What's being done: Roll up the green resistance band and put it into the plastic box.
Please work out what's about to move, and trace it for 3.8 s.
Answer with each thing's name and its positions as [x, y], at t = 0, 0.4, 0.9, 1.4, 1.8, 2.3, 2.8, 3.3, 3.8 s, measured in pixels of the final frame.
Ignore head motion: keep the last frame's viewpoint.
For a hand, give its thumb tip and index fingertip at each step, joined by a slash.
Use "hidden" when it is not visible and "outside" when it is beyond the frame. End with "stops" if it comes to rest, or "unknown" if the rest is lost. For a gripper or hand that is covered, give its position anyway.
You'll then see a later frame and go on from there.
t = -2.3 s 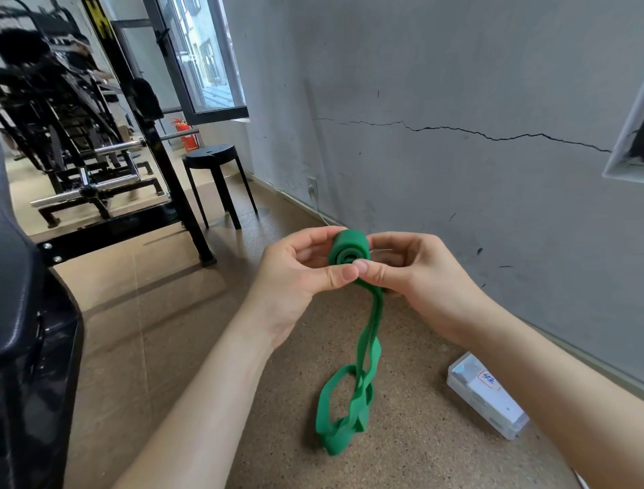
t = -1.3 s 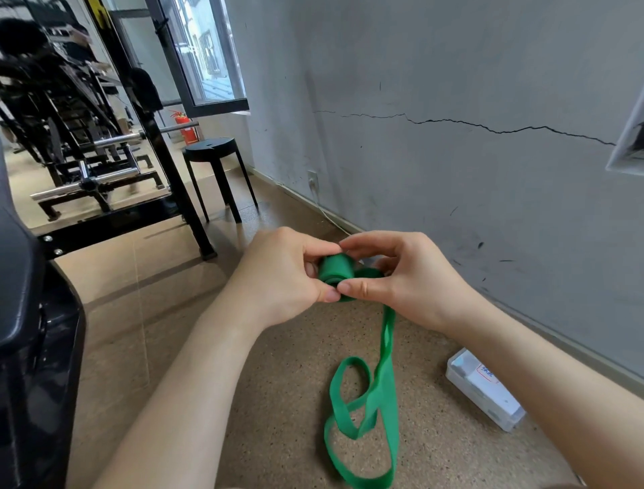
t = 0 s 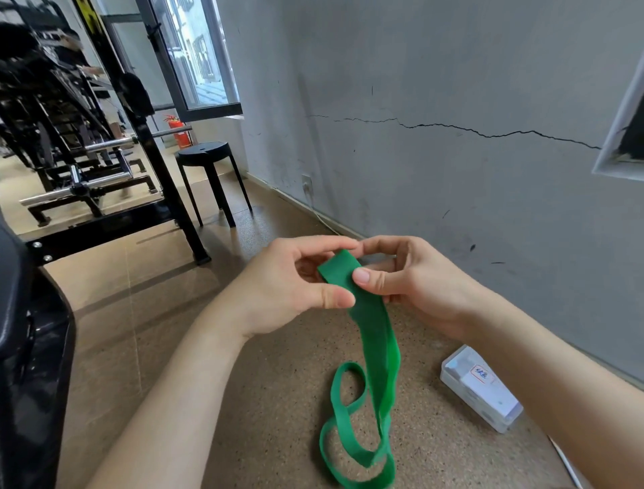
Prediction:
green resistance band: [345, 274] [348, 278] [332, 252] [346, 239] [356, 252] [337, 258] [344, 240] [359, 283] [338, 255]
left hand: [358, 302]/[364, 239] [358, 304]/[365, 256] [341, 244]/[331, 216] [349, 231]/[336, 204] [363, 273]/[362, 219] [335, 276]/[337, 235] [345, 250]/[338, 225] [369, 311]/[371, 265] [339, 271]/[325, 229]
right hand: [346, 279]/[345, 261] [359, 270]/[329, 262] [331, 278]/[342, 241] [346, 257]/[355, 223] [362, 269]/[355, 220] [337, 277]/[343, 224] [347, 258]/[346, 231] [361, 306]/[358, 236] [351, 278]/[352, 241]

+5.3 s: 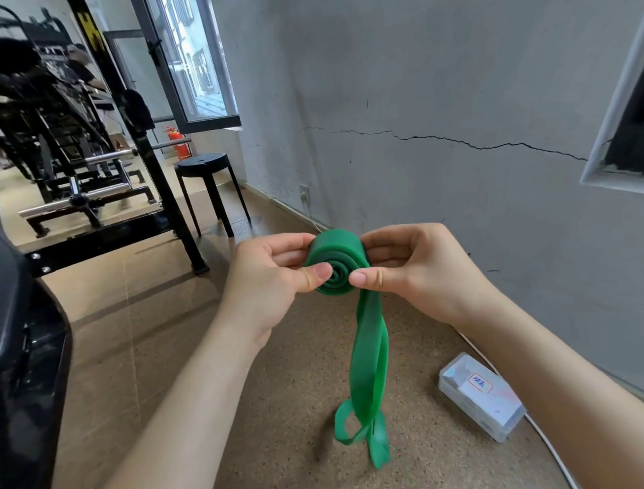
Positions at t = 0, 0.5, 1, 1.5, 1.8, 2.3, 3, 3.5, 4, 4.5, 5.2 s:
green resistance band: [337, 261] [353, 273] [338, 270] [351, 264] [354, 285] [342, 267] [338, 281] [349, 273] [347, 283] [337, 263] [340, 291]
left hand: [328, 269]/[321, 236] [365, 295]/[368, 245] [333, 279]/[330, 242] [346, 277]/[344, 243] [367, 297]/[365, 270] [325, 273]/[331, 246] [333, 278]/[343, 241] [341, 266]/[345, 244] [335, 292]/[342, 258] [321, 268]/[316, 243] [334, 288]/[339, 239]
right hand: [355, 285]/[351, 248] [356, 291]/[349, 242] [344, 290]/[345, 261] [348, 285]/[357, 247] [354, 304]/[350, 250] [346, 280]/[353, 252] [342, 295]/[348, 260] [355, 276]/[369, 224] [347, 298]/[360, 225] [344, 263]/[366, 234] [351, 296]/[366, 242]

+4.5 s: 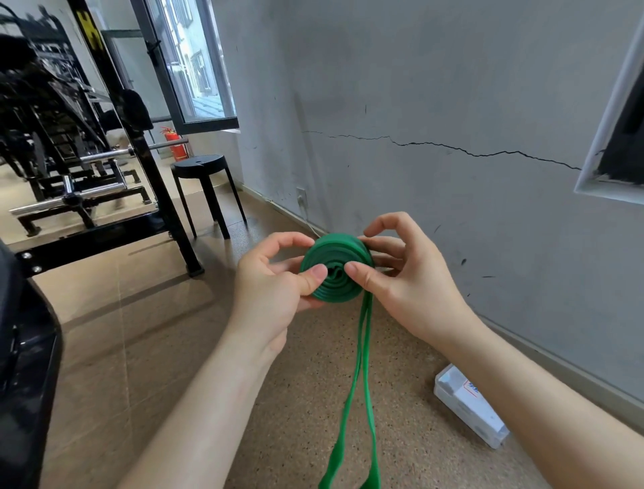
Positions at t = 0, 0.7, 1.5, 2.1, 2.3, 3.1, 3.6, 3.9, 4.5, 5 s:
green resistance band: [337, 267] [340, 296] [350, 282] [344, 290] [344, 286] [344, 296] [349, 301] [346, 302] [359, 303] [345, 287]
left hand: [321, 272]/[316, 247] [334, 292]/[339, 244] [328, 273]/[326, 261] [329, 291]/[325, 264] [329, 285]/[326, 261] [347, 299]/[327, 270] [351, 289]/[335, 267] [357, 294]/[345, 263] [353, 310]/[357, 274] [325, 287]/[323, 263]
right hand: [344, 267]/[367, 239] [351, 300]/[367, 247] [357, 283]/[358, 253] [355, 293]/[367, 264] [362, 283]/[369, 260] [354, 295]/[347, 262] [357, 293]/[363, 260] [356, 303]/[358, 277] [361, 308]/[351, 256] [356, 295]/[370, 246]

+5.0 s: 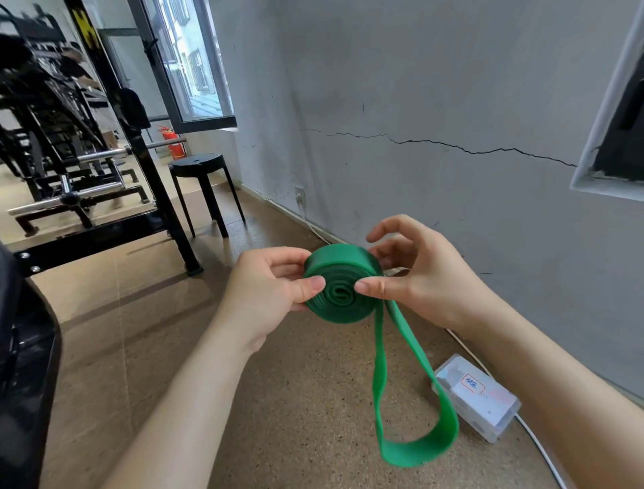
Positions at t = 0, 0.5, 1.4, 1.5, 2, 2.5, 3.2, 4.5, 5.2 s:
green resistance band: [342, 283] [346, 306] [354, 295] [356, 304] [343, 304] [343, 289] [355, 307] [356, 272] [358, 301]
left hand: [322, 284]/[320, 260] [354, 308]/[358, 277] [339, 292]/[344, 270] [354, 308]/[360, 277] [333, 300]/[333, 270] [320, 282]/[320, 260] [340, 301]/[343, 270] [330, 266]/[324, 249] [345, 288]/[353, 263]
right hand: [352, 291]/[366, 243] [350, 313]/[354, 268] [361, 289]/[361, 252] [364, 300]/[358, 261] [363, 317]/[361, 271] [363, 297]/[364, 251] [359, 301]/[369, 245] [379, 277]/[392, 245] [366, 291]/[373, 242]

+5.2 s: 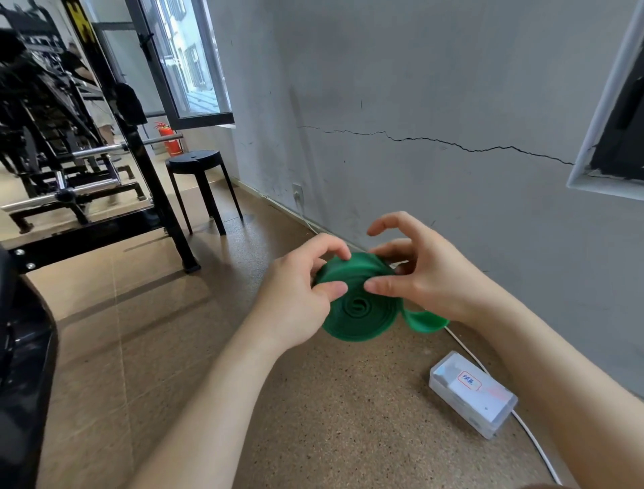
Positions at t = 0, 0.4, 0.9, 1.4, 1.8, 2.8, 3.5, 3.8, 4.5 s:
green resistance band: [356, 297] [353, 277] [349, 263] [355, 266] [367, 284] [358, 288] [515, 384] [532, 424] [493, 382]
flat clear plastic box with red-bordered label: [473, 394] [473, 394] [473, 394] [473, 394] [473, 394] [473, 394] [473, 394] [473, 394] [438, 411]
left hand: [344, 284]/[352, 259] [325, 263]/[328, 242] [317, 254]/[317, 235] [324, 256]/[323, 239] [341, 289]/[336, 269] [344, 269]/[350, 242] [513, 372]/[511, 350] [481, 408]/[476, 385] [429, 419]/[406, 390]
right hand: [365, 288]/[372, 238] [380, 269]/[381, 247] [390, 260]/[384, 243] [388, 254]/[391, 244] [388, 273]/[388, 249] [377, 323]/[381, 235] [514, 424]/[514, 347] [527, 453]/[534, 412] [489, 386]/[482, 393]

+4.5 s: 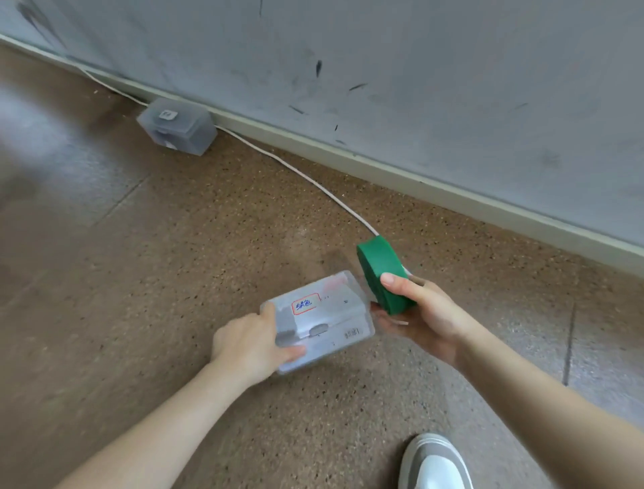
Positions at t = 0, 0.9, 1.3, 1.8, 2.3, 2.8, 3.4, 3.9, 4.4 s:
green resistance band: [382, 273] [306, 384] [298, 385] [312, 380] [323, 382] [329, 383] [309, 385] [309, 385] hidden
flat clear plastic box with red-bordered label: [320, 320] [288, 373] [286, 371] [283, 374] [283, 374] [283, 374] [290, 375] [285, 379] [297, 364]
left hand: [305, 345]/[271, 312] [225, 349]/[238, 341] [222, 347]/[236, 337] [313, 420]/[310, 375] [317, 413]/[318, 367] [316, 418]/[318, 363] [245, 390]/[222, 349] [245, 381]/[236, 366] [294, 434]/[284, 373]
right hand: [378, 286]/[371, 283] [307, 421]/[320, 340] [308, 415]/[319, 343] [305, 416]/[318, 345] [328, 412]/[332, 356] [341, 373]/[342, 329] [335, 381]/[340, 366] [335, 411]/[332, 374] [331, 414]/[342, 354]

